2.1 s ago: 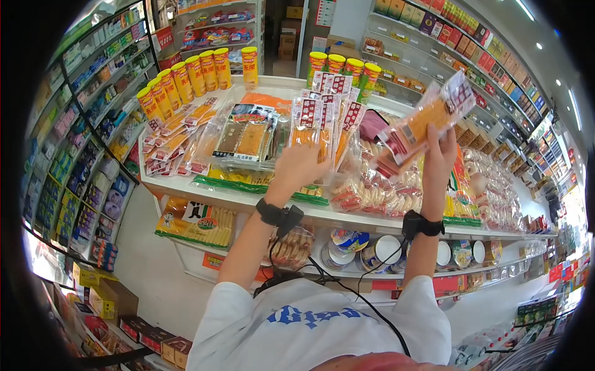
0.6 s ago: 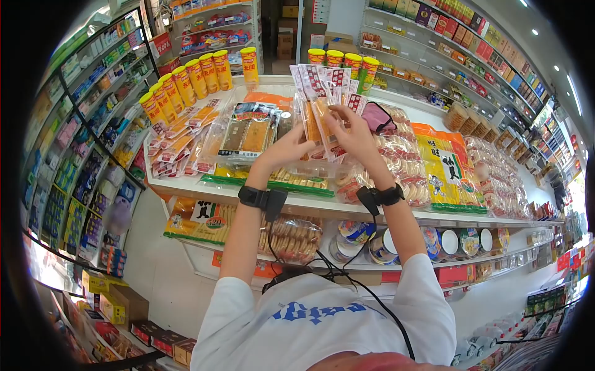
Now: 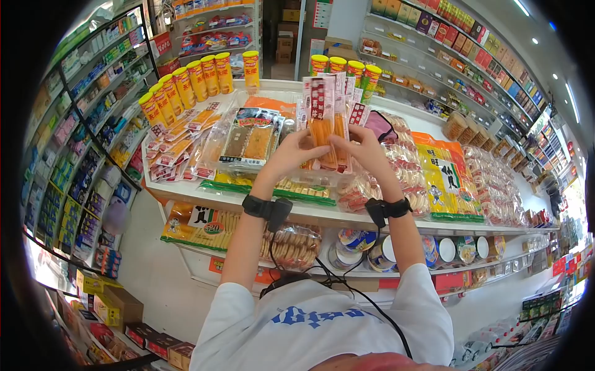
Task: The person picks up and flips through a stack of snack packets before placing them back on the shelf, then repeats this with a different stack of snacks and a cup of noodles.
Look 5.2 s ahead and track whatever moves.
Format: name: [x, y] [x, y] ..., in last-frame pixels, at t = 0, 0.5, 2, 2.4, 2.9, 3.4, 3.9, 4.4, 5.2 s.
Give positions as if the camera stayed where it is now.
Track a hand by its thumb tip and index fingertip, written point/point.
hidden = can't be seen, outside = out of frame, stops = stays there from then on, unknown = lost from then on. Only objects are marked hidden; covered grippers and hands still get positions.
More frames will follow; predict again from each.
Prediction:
stack of orange snack packets: [323, 122] [319, 124] [338, 138] stops
left hand: [326, 149]/[323, 135] [328, 151]/[323, 141] [333, 156]/[324, 141] [318, 162]/[309, 145] [315, 187]/[304, 162] [310, 187]/[301, 162] [310, 184]/[303, 162] [309, 183]/[303, 165] [309, 181]/[305, 160]
right hand: [333, 139]/[332, 132] [345, 123]/[367, 99] [417, 249]/[418, 240] [401, 276]/[399, 271] [347, 108]/[352, 98] [344, 85]/[346, 83] [329, 93]/[330, 89] [328, 105]/[324, 106] [358, 78]/[359, 67]

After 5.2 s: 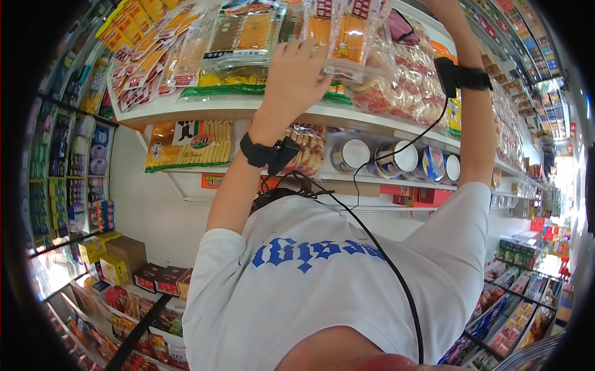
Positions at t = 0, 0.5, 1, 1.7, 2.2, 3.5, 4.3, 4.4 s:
blue-lidded noodle cup: hidden hidden hidden [377, 142] [386, 159] [371, 151] [369, 150] [366, 149]
left hand: [328, 74]/[324, 49] [368, 164]/[367, 157] [356, 131]/[349, 125] [377, 149]/[366, 129] [364, 178]/[364, 139] [360, 169]/[364, 138] [362, 172]/[360, 157] [361, 171]/[358, 158]
right hand: outside [453, 189]/[455, 178] [451, 247]/[452, 242] [436, 215]/[433, 210] [376, 181]/[392, 160] [402, 175]/[415, 165] stops

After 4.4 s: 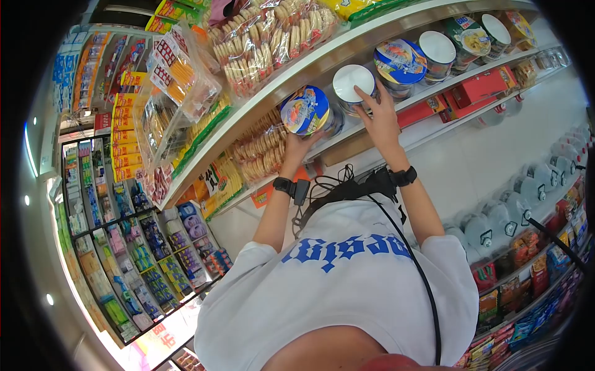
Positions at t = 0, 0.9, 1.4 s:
left hand: [322, 133]/[314, 122] [248, 204]/[249, 190] [159, 218]/[158, 215]
right hand: [357, 107]/[357, 87] [348, 159]/[356, 144] [241, 197]/[237, 186]

